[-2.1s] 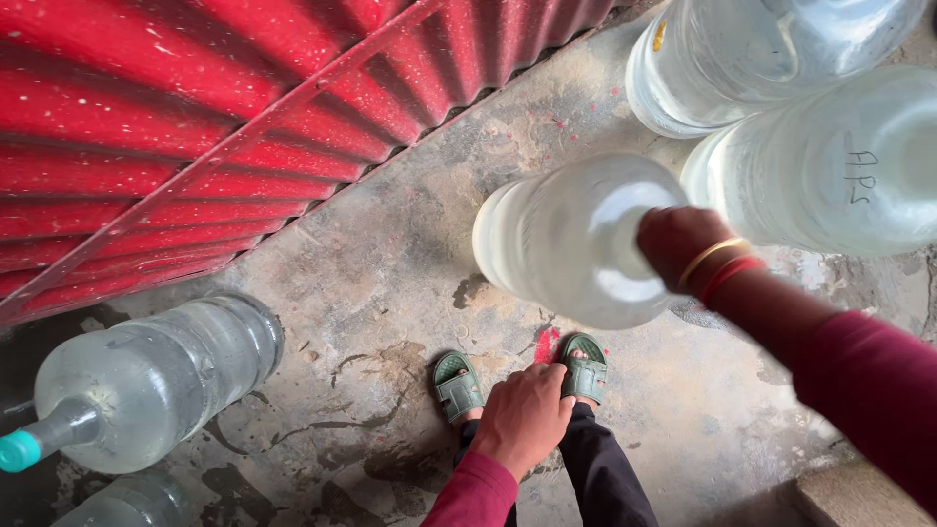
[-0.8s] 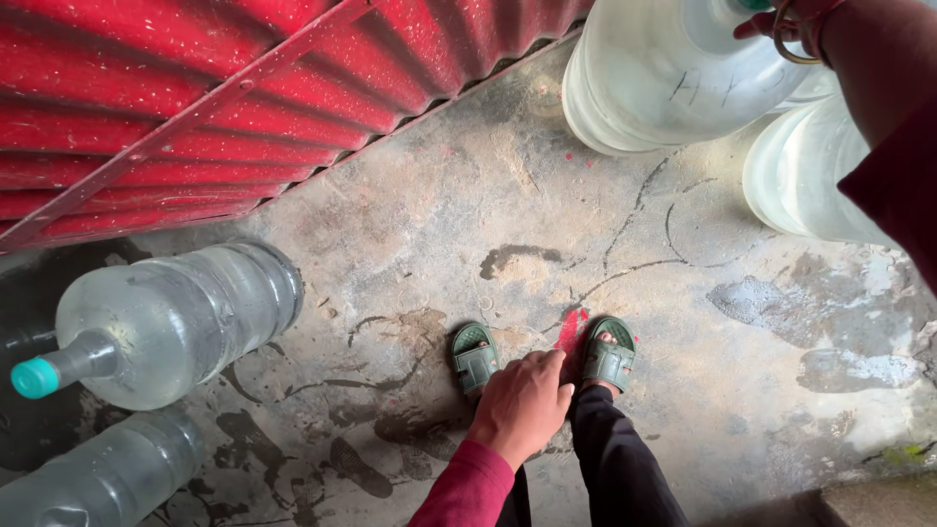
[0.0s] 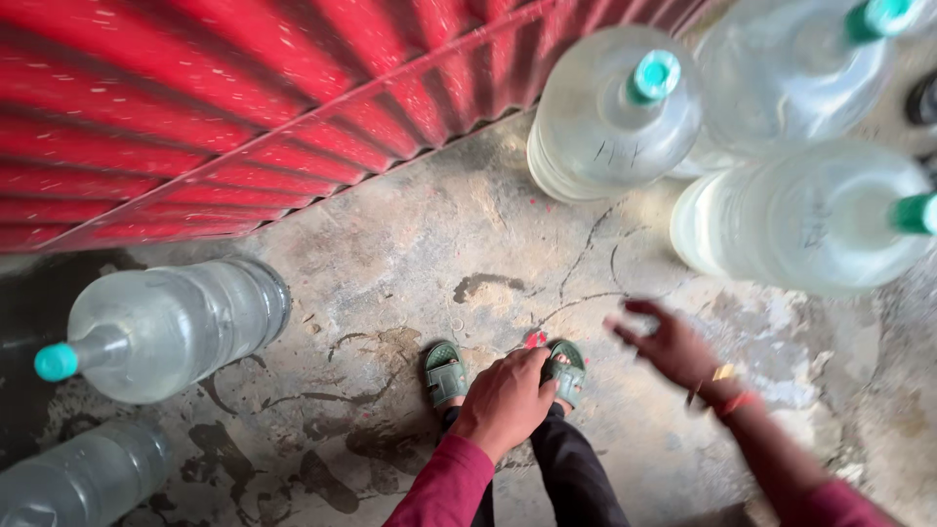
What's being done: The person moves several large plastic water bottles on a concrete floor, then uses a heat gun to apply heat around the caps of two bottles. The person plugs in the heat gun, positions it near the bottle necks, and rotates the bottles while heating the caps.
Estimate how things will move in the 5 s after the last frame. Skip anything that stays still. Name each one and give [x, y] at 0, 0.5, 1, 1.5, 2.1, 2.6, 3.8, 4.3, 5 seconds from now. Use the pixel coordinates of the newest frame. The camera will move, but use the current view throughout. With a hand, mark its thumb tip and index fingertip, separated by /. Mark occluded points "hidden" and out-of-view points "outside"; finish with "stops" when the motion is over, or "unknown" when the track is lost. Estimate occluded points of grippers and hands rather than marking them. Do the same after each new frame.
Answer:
left hand: [553, 383]/[541, 353] [476, 493]/[464, 444] outside outside outside outside outside outside outside
right hand: [611, 328]/[628, 307] [477, 473]/[477, 445] outside outside outside outside outside outside outside

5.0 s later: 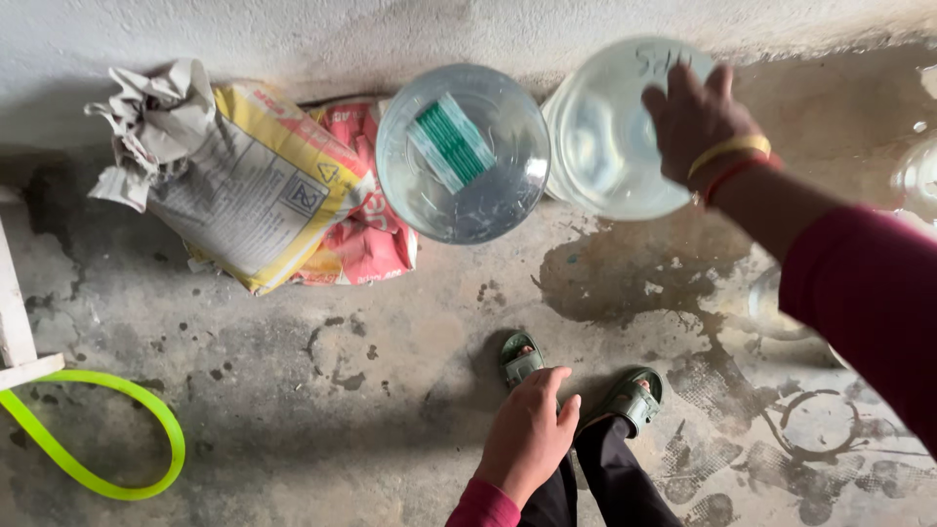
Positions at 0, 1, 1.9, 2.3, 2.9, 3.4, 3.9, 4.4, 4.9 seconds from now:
large clear water bottle with teal cap, marked HPS: [632, 129] [674, 233] [766, 341] [762, 360] [783, 436] [789, 466] [833, 504] outside outside
left hand: [575, 395]/[564, 370] [605, 395]/[592, 364] [724, 418]/[710, 385] [749, 467]/[734, 433] [781, 493]/[768, 457] [772, 506]/[764, 470] outside outside outside
right hand: [671, 136]/[671, 108] [639, 282]/[653, 298] [805, 399]/[818, 406] [759, 432]/[761, 439] [787, 499]/[769, 504] outside outside outside outside

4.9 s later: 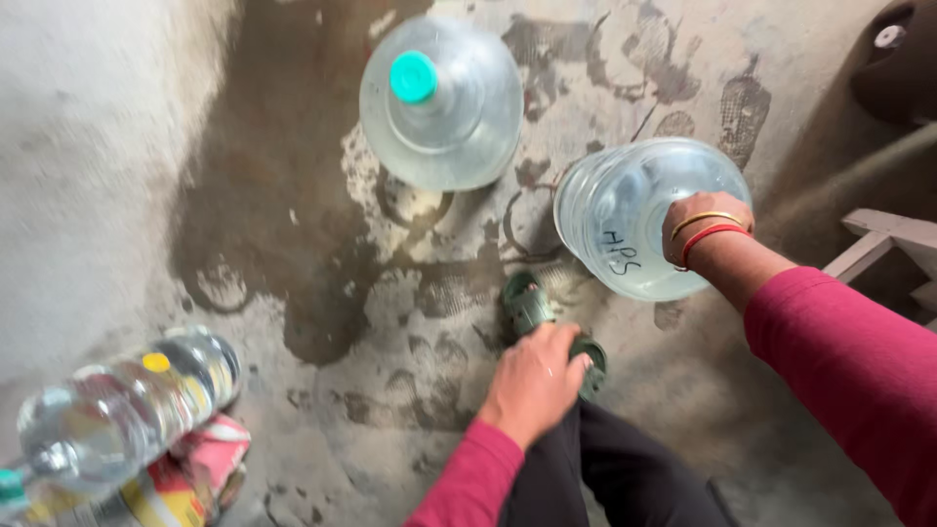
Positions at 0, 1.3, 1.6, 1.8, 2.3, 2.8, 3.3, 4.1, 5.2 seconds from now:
large clear water bottle with teal cap, marked HPS: [654, 217] [718, 129] [762, 36] outside outside outside outside outside outside
left hand: [585, 360]/[574, 334] [754, 191]/[726, 165] [743, 188]/[715, 164] [749, 183]/[721, 157] [698, 145]/[673, 129] [734, 94]/[702, 80] outside outside outside
right hand: [680, 240]/[683, 234] [819, 171]/[816, 167] [852, 74]/[865, 70] [841, 15]/[857, 9] outside outside outside outside outside

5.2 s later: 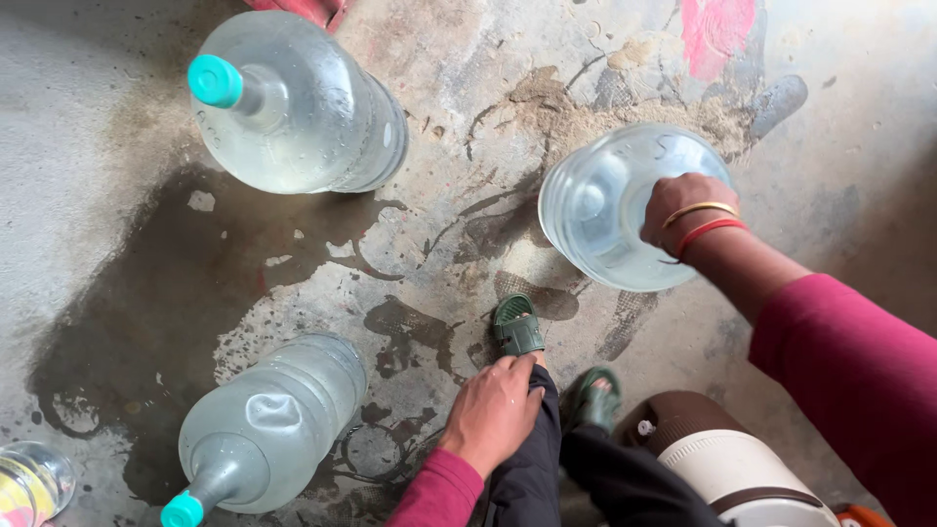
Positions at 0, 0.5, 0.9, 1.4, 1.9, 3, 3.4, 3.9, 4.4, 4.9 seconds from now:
large clear water bottle with teal cap, marked HPS: [638, 206] [633, 213] [629, 232] [704, 153] [781, 30] [755, 65] outside outside outside outside
left hand: [541, 391]/[530, 359] [571, 375]/[554, 349] [670, 336]/[661, 318] [763, 256]/[745, 229] [780, 249]/[763, 224] [865, 78]/[831, 64] outside outside outside outside
right hand: [661, 219]/[671, 214] [713, 227]/[654, 182] [702, 244]/[676, 210] [816, 195]/[827, 189] [840, 5]/[860, 15] [873, 26]/outside outside outside outside outside

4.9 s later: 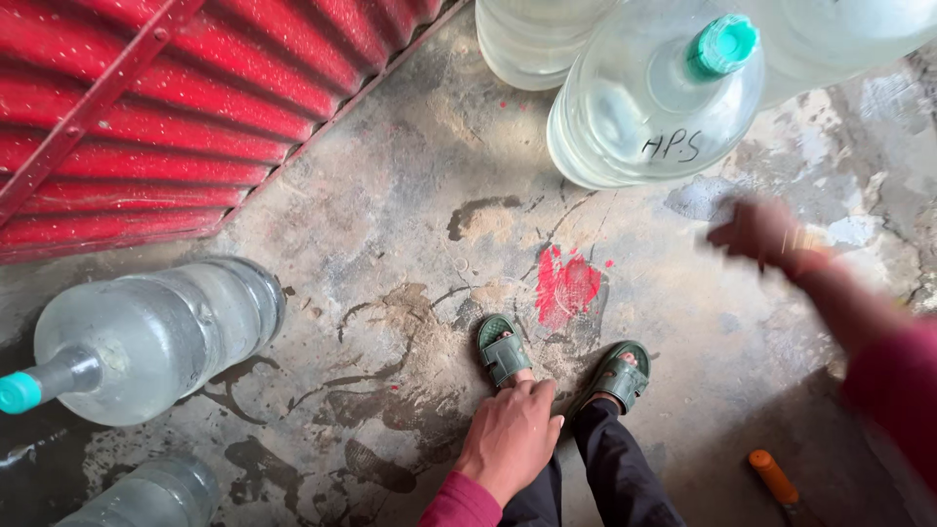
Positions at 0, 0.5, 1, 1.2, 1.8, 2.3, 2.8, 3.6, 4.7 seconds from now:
left hand: [558, 419]/[545, 393] [635, 436]/[604, 346] outside/[689, 497] outside outside outside outside outside outside
right hand: [706, 242]/[718, 214] [665, 422]/[676, 397] outside/[748, 455] outside outside outside outside outside outside

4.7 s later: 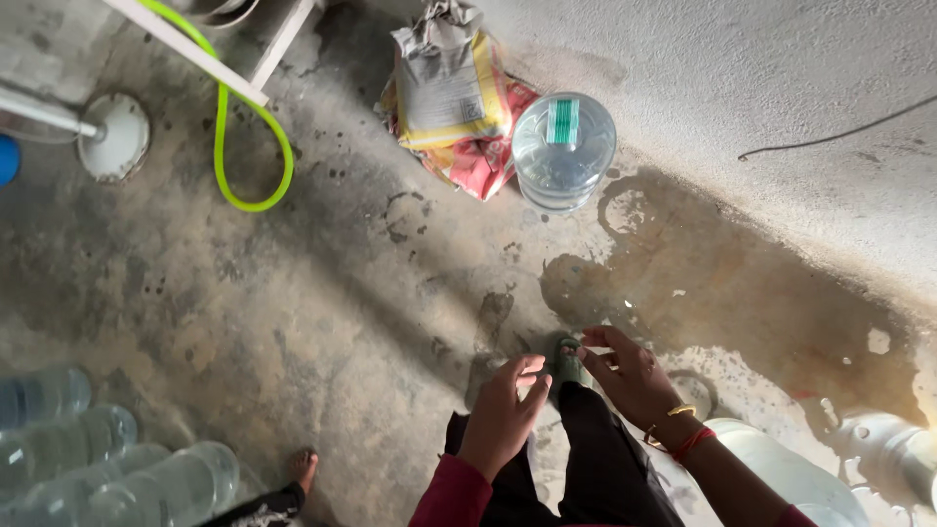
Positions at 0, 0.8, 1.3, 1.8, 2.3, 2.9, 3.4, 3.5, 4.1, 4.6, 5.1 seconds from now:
large cloudy water bottle with teal cap and printed band: outside outside outside outside outside outside outside outside outside [876, 420] [834, 364]
left hand: [547, 380]/[538, 362] [596, 354]/[596, 345] [747, 507]/[744, 492] [838, 484]/[826, 475] outside/[934, 496] [866, 525]/[849, 509] outside outside [902, 517]/[882, 499] [832, 462]/[815, 447] [792, 406]/[777, 394]
right hand: [584, 355]/[587, 337] [613, 398]/[622, 398] outside outside outside outside outside outside outside [820, 495]/[854, 501] [819, 424]/[842, 433]

